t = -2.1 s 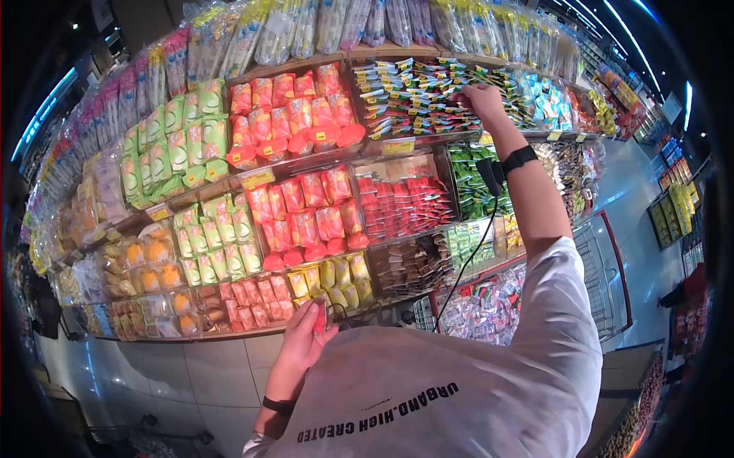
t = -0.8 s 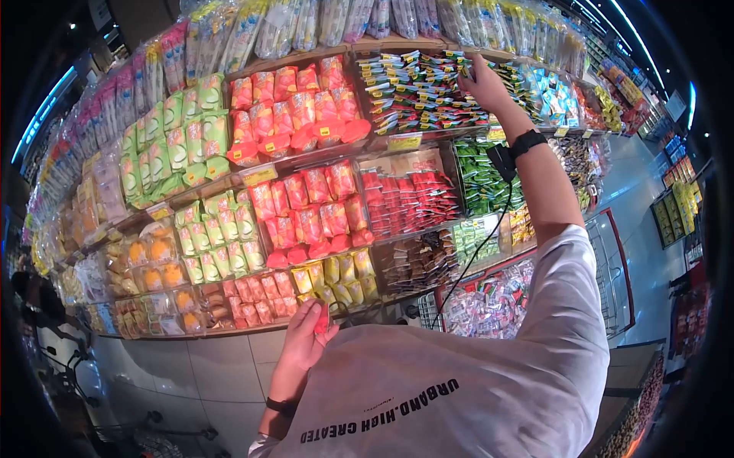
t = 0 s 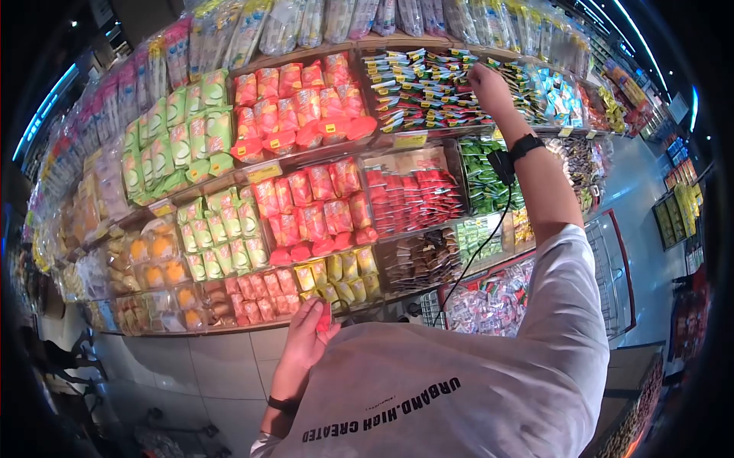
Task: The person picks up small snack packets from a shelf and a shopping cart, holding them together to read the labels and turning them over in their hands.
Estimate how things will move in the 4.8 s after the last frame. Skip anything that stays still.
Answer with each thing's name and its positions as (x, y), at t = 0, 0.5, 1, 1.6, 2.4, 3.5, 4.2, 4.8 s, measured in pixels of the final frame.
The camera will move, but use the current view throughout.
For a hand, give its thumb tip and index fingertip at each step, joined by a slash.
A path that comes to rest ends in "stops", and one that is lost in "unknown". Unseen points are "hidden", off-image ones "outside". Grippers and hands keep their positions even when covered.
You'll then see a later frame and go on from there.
small red snack packet: (325, 316) (324, 318) (346, 319) (399, 178) (371, 179) hidden hidden hidden
left hand: (314, 303)/(322, 301) (316, 308)/(324, 300) (342, 301)/(351, 294) (331, 303)/(343, 301) (316, 307)/(329, 304) (381, 301)/(385, 305) (399, 332)/(394, 327) (399, 312)/(396, 321)
right hand: (471, 79)/(472, 77) (468, 90)/(466, 83) (364, 319)/(352, 310) (398, 178)/(399, 182) (375, 187)/(368, 179) (509, 323)/(507, 323) (478, 282)/(485, 292) (483, 281)/(483, 287)

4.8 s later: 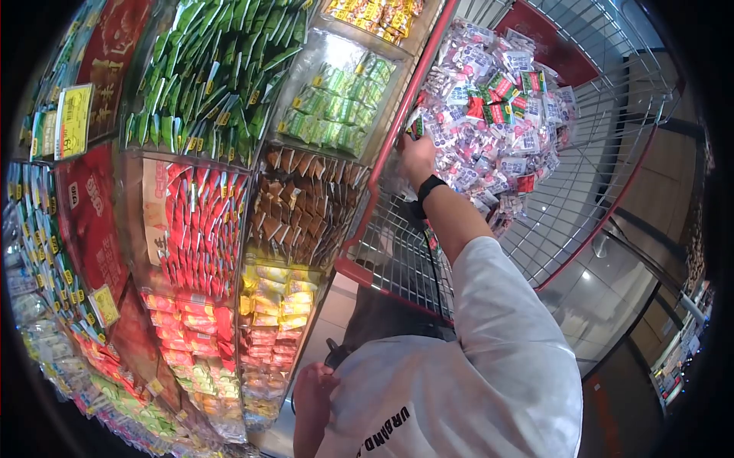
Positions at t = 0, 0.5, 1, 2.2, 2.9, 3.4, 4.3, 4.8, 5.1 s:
red and green pea snack packet: (415, 127) (427, 131) (426, 132) (245, 445) (216, 438) (215, 434) (188, 453) (154, 442) (111, 423)
red and green snack packet: hidden hidden hidden (240, 432) (228, 437) (234, 428) (255, 432) (261, 430) (260, 428)
left hand: (309, 370)/(321, 365) (330, 375)/(324, 365) (328, 375)/(326, 367) (217, 429)/(232, 422) (237, 446)/(215, 426) (238, 432)/(223, 420) (240, 432)/(230, 421) (244, 430)/(234, 419) (246, 430)/(238, 420)
right hand: (407, 137)/(417, 137) (415, 138)/(415, 144) (414, 135)/(411, 136) (251, 439)/(245, 428) (225, 437)/(244, 431) (227, 435)/(232, 428) (196, 455)/(187, 443) (158, 444)/(155, 437) (111, 424)/(112, 416)

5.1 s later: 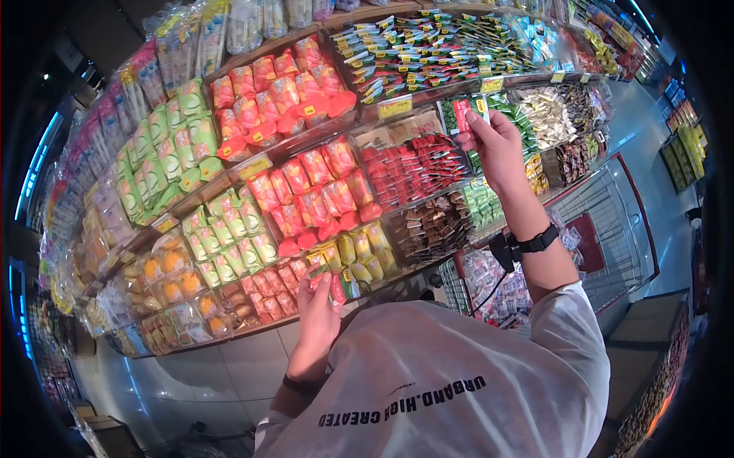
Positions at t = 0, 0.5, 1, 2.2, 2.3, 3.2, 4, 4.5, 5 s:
red and green pea snack packet: (466, 113) (465, 92) (451, 156) (428, 155) (428, 155) hidden hidden hidden hidden
red and green snack packet: (342, 287) (319, 294) (319, 295) (324, 292) (324, 292) (317, 295) (371, 266) (413, 142) (408, 143)
red and green snack packet: (320, 278) (299, 287) (298, 291) (301, 289) (300, 288) (313, 302) (334, 284) (327, 291) (321, 291)
left hand: (326, 276)/(319, 266) (304, 287)/(299, 279) (300, 288)/(296, 282) (305, 286)/(299, 279) (305, 286)/(299, 279) (301, 293)/(307, 288) (329, 280)/(323, 268) (313, 286)/(317, 274) (307, 287)/(308, 283)
right hand: (472, 115)/(470, 117) (479, 91)/(473, 95) (458, 140)/(456, 147) (443, 175)/(441, 173) (439, 174)/(438, 170) (392, 149)/(391, 149) (380, 262)/(383, 263) (417, 143)/(420, 141) (408, 149)/(408, 146)

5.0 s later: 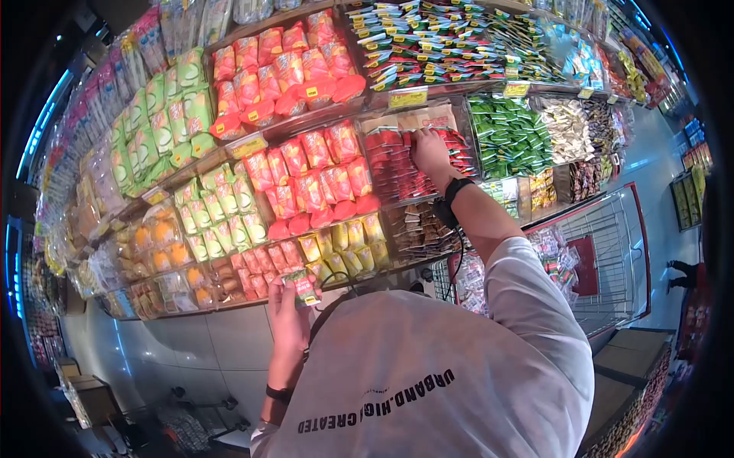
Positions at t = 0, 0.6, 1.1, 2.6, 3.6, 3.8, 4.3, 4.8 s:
red and green snack packet: (303, 287) (333, 283) (343, 288) (429, 129) hidden hidden hidden hidden
left hand: (290, 281)/(291, 277) (323, 276)/(322, 265) (330, 284)/(329, 282) (326, 288)/(329, 287) (398, 260)/(398, 263) (423, 263)/(421, 266) (431, 273)/(432, 277) (439, 277)/(440, 280)
right hand: (417, 142)/(417, 139) (356, 276)/(353, 256) (351, 294)/(354, 286) (427, 143)/(427, 135) (533, 278)/(531, 280) (513, 298)/(511, 301) (464, 319)/(467, 321) (482, 294)/(479, 290)

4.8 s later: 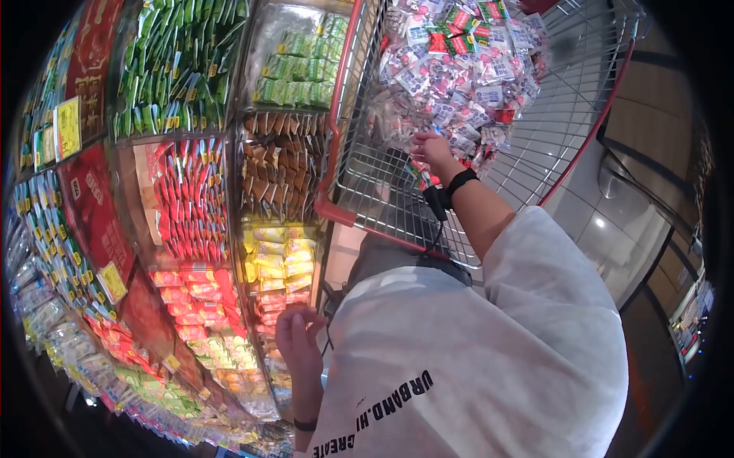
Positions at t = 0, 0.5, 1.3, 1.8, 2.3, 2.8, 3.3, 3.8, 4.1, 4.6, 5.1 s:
red and green snack packet: hidden hidden hidden (418, 181) (417, 183) (411, 181) (419, 183) (422, 172) (401, 158) (250, 366) (233, 390)
red snack packet with white edge: hidden hidden hidden hidden hidden hidden (415, 183) (417, 173) (393, 164) (262, 374) (245, 383)
left hand: (295, 315)/(303, 309) (299, 315)/(307, 309) (303, 313)/(309, 306) (303, 310)/(311, 305) (305, 311)/(312, 303) (307, 312)/(314, 304) (305, 311)/(315, 305) (301, 323)/(307, 316) (284, 340)/(290, 334) (275, 382)/(246, 361) (253, 388)/(238, 374)
right hand: (421, 141)/(414, 136) (433, 161)/(435, 153) (430, 169)/(451, 159) (420, 167)/(424, 172) (426, 188)/(424, 180) (414, 184)/(409, 181) (418, 184)/(415, 180) (421, 166)/(418, 172) (400, 156)/(400, 155) (265, 381)/(245, 360) (248, 401)/(229, 386)

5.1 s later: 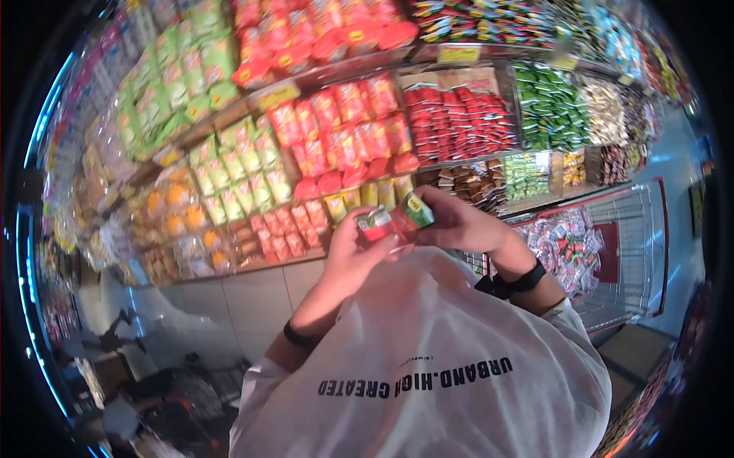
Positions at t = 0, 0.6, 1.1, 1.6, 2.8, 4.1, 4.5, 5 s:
red and green snack packet: (413, 213) (392, 193) (437, 128) (479, 99) hidden hidden hidden hidden
red snack packet with white edge: (376, 224) (355, 243) (334, 263) (301, 301) (330, 257) (461, 91) hidden hidden
left hand: (391, 239)/(380, 211) (349, 236)/(356, 226) (313, 254)/(329, 245) (282, 291)/(300, 288) (308, 253)/(330, 250) (342, 287)/(356, 279) (363, 280)/(375, 276) (450, 261)/(454, 264)
right hand: (418, 239)/(398, 205) (400, 197)/(384, 193) (440, 129)/(445, 129) (425, 81)/(424, 76) (337, 264)/(337, 228) (458, 94)/(454, 88) (483, 115)/(477, 100) (558, 268)/(556, 264)

